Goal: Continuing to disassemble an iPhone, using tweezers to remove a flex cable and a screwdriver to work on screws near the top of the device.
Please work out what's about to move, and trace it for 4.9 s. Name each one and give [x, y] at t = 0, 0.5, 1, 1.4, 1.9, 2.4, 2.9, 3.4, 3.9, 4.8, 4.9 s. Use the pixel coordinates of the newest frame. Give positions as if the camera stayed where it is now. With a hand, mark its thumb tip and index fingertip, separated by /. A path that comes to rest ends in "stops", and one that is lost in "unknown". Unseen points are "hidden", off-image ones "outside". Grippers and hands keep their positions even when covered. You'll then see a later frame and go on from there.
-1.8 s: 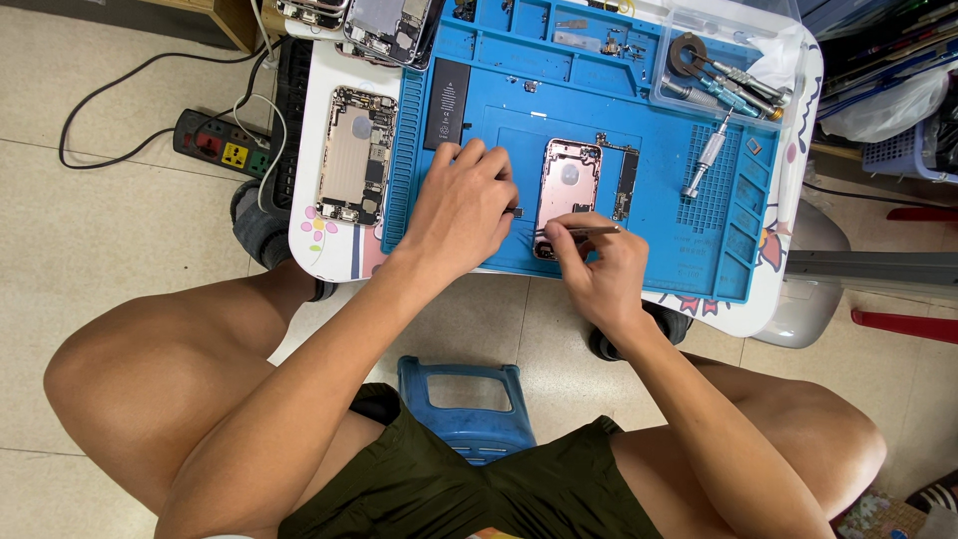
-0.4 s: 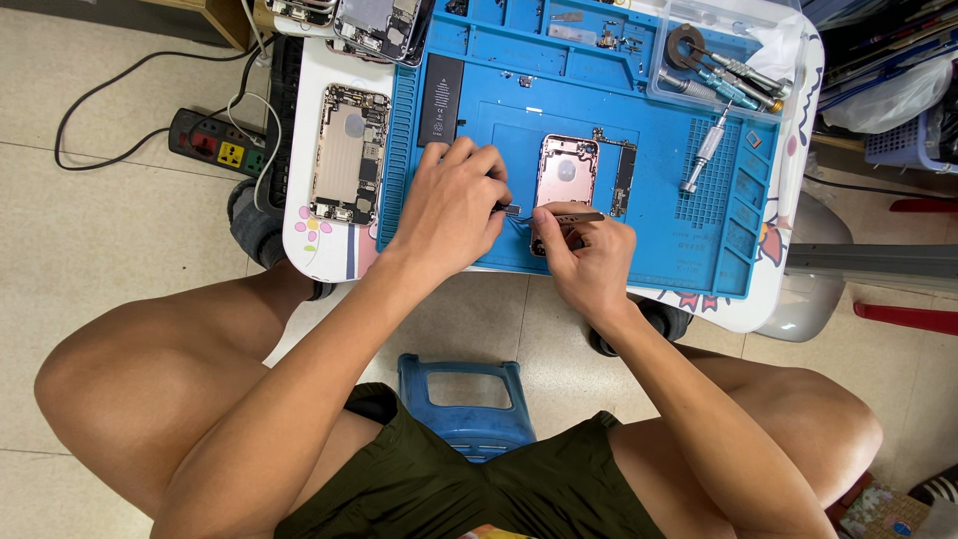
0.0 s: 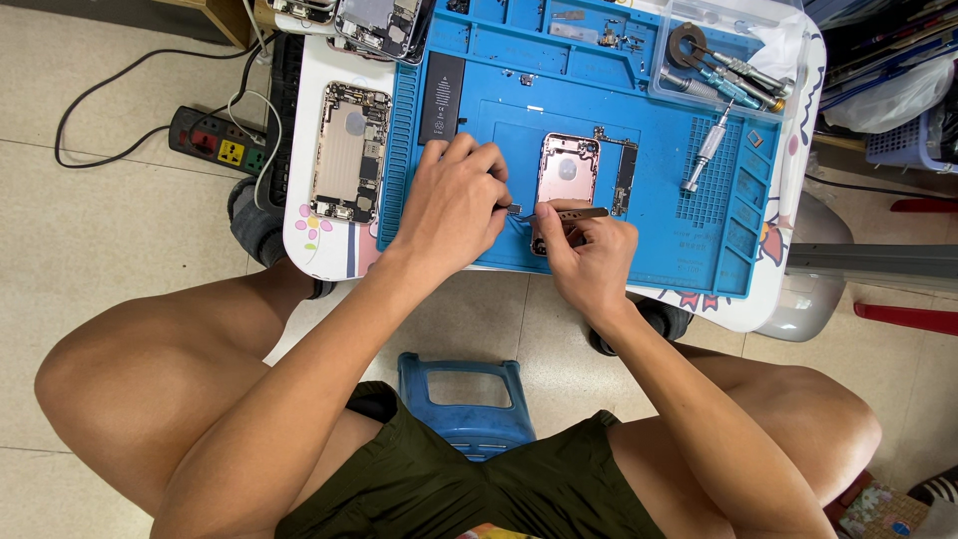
curved metal tweezers: [569, 214] [566, 212] [582, 217] [580, 220] [576, 220] [586, 220] [700, 213] [655, 251] [638, 260] [659, 244] [656, 243]
left hand: [504, 206]/[504, 207] [506, 206]/[503, 210] [506, 207]/[505, 206] [505, 207]/[504, 206] [504, 209]/[504, 206] [505, 208]/[507, 199] [551, 262]/[553, 239] [556, 252]/[550, 245] [541, 257]/[545, 244] [551, 252]/[546, 240] [554, 250]/[548, 236]
right hand: [548, 204]/[541, 216] [546, 205]/[538, 223] [561, 203]/[551, 214] [556, 204]/[547, 215] [552, 206]/[544, 214] [563, 205]/[555, 215] [689, 201]/[673, 202] [624, 242]/[621, 238] [608, 252]/[608, 245] [633, 234]/[632, 232] [631, 232]/[630, 231]

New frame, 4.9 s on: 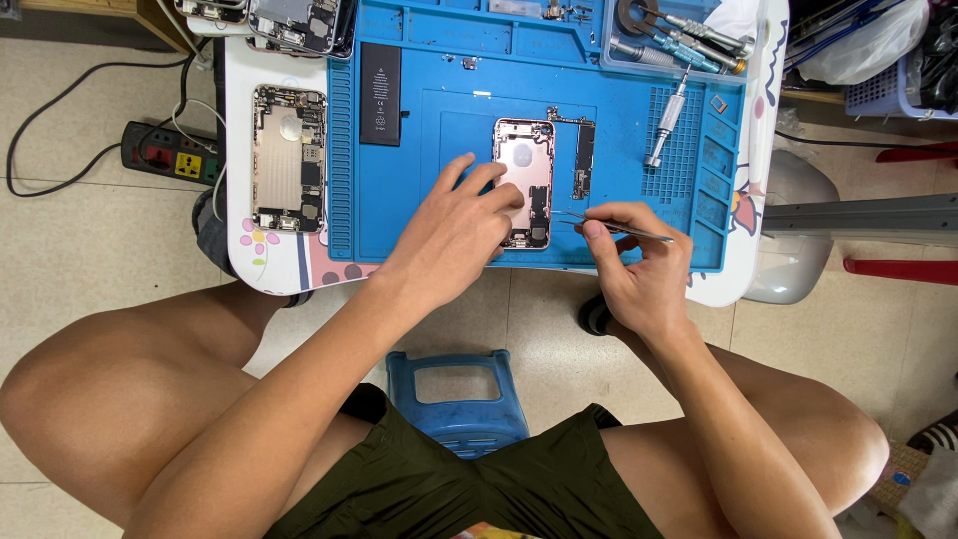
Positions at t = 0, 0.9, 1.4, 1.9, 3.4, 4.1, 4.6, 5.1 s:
curved metal tweezers: [615, 228] [566, 230] [567, 216] [569, 201] [566, 211] [570, 213] [570, 236] [571, 240]
left hand: [516, 242]/[510, 228] [506, 236]/[517, 232] [507, 238]/[513, 239] [509, 249]/[514, 233] [524, 220]/[517, 225] [521, 216]/[519, 213] [526, 150]/[537, 144] [533, 126]/[534, 127]
right hand: [588, 219]/[587, 217] [551, 247]/[546, 214] [546, 243]/[548, 218] [545, 218]/[546, 214] [547, 225]/[540, 220] [553, 218]/[546, 208] [557, 244]/[566, 260] [564, 245]/[564, 255]

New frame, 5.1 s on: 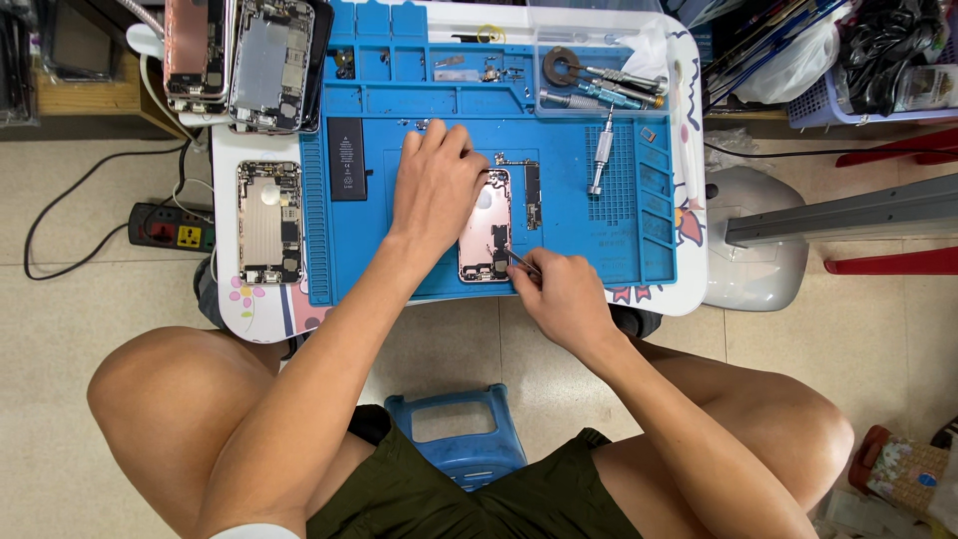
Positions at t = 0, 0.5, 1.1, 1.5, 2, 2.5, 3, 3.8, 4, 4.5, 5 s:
rose gold iPhone rear housing: [486, 225] [500, 214] [506, 186] [511, 190] [500, 169] [495, 204] [497, 205] [497, 203] [494, 207] [484, 213] [497, 189]
curved metal tweezers: [527, 266] [540, 267] [612, 179] [576, 153] [567, 138] [569, 136] [572, 133] [564, 129] [563, 136] [566, 165] [594, 148]
left hand: [481, 171]/[480, 172] [487, 157]/[485, 157] [431, 168]/[431, 140] [522, 209]/[525, 157] [524, 178]/[516, 132] [494, 157]/[504, 129] [496, 155]/[515, 139] [503, 158]/[522, 162] [497, 150]/[514, 165] [495, 145]/[490, 183] [493, 131]/[491, 165]
right hand: [520, 272]/[523, 281] [521, 267]/[523, 268] [563, 180]/[555, 168] [537, 166]/[529, 160] [536, 157]/[531, 123] [555, 163]/[533, 116] [557, 172]/[535, 132] [551, 167]/[519, 128] [557, 183]/[526, 138] [528, 212]/[529, 144] [586, 201]/[576, 116]

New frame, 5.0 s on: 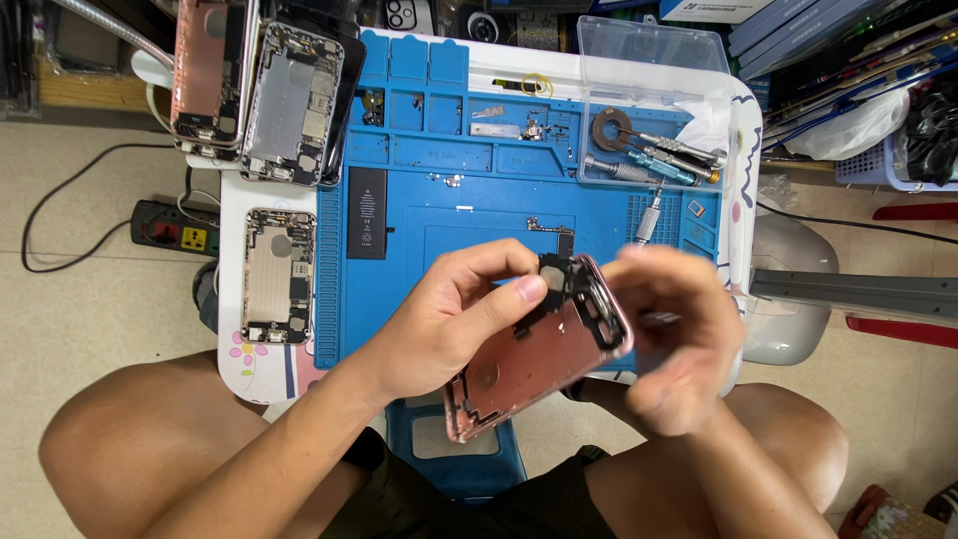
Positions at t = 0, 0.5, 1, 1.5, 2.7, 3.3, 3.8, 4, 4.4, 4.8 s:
rose gold iPhone rear housing: [536, 349] [528, 299] [549, 319] stops
curved metal tweezers: [656, 319] [768, 275] [639, 401] [610, 413] [592, 401] [583, 394] [589, 392] [591, 393] [594, 392] [580, 404]
left hand: [538, 281]/[530, 312] [503, 249]/[510, 262] [522, 282]/[526, 297] [516, 291]/[535, 288] [519, 291]/[520, 299] [522, 293]/[510, 306] stops
right hand: [644, 403]/[633, 256] [839, 267]/[709, 235] [583, 334]/[593, 327] [573, 348]/[571, 334] [563, 339]/[557, 323] [548, 339]/[552, 319] [557, 343]/[552, 321] [558, 343]/[553, 325] [557, 339]/[555, 323] [552, 353]/[552, 330]

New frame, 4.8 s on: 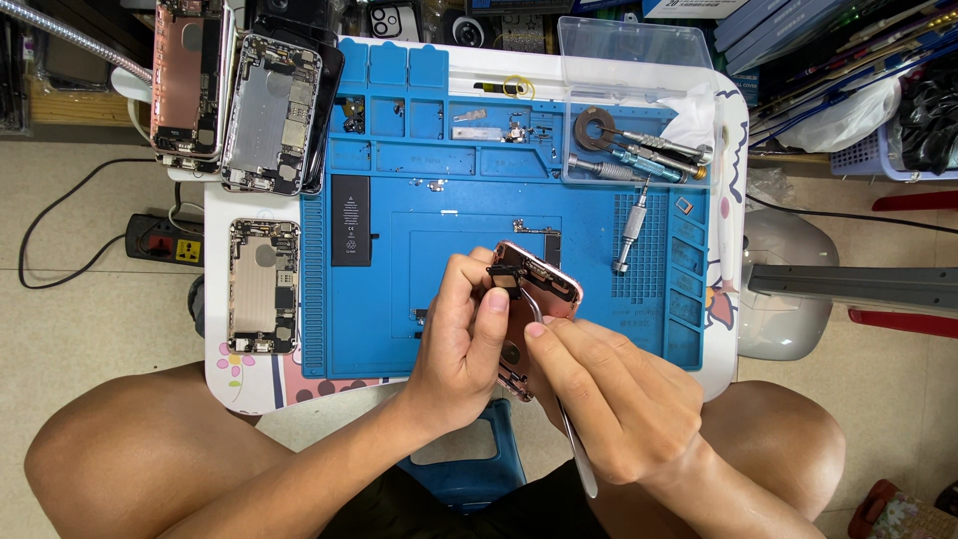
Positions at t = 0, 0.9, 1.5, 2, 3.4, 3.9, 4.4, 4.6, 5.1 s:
rose gold iPhone rear housing: [527, 319] [522, 321] [521, 322] [518, 331] [509, 332] stops
curved metal tweezers: [563, 404] [557, 412] [555, 412] [558, 409] [605, 366] [608, 381] [565, 416] stops
left hand: [500, 296]/[499, 305] [490, 292]/[504, 300] [488, 287]/[506, 301] [492, 286]/[502, 312] [497, 265]/[497, 302] [498, 269]/[498, 306] [494, 278]/[499, 312] stops
right hand: [533, 353]/[533, 329] [526, 361]/[526, 335] [525, 361]/[524, 337] [529, 356]/[525, 334] [555, 322]/[553, 317] [558, 331]/[550, 326] [561, 385]/[532, 347] [560, 388]/[531, 349] [577, 403]/[532, 351]

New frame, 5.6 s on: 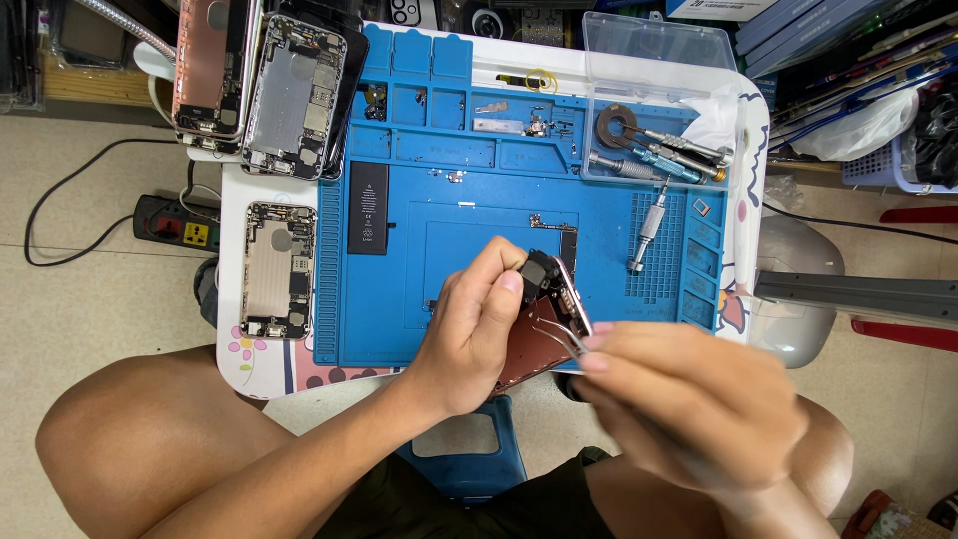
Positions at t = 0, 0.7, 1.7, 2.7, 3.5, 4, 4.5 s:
rose gold iPhone rear housing: [533, 329] [533, 345] [532, 353] [531, 358] [529, 359] [519, 366] [520, 367]
curved metal tweezers: [629, 401] [668, 314] [658, 298] [639, 295] [637, 307] [637, 294] [635, 284]
left hand: [516, 274]/[519, 305] [531, 284]/[528, 314] [535, 283]/[532, 317] [538, 286]/[530, 323] stops
right hand: [588, 382]/[586, 364] [602, 310]/[599, 309] [598, 307]/[583, 303] [588, 304]/[575, 313] [584, 314]/[570, 318] [585, 303]/[577, 315] [588, 294]/[589, 335]

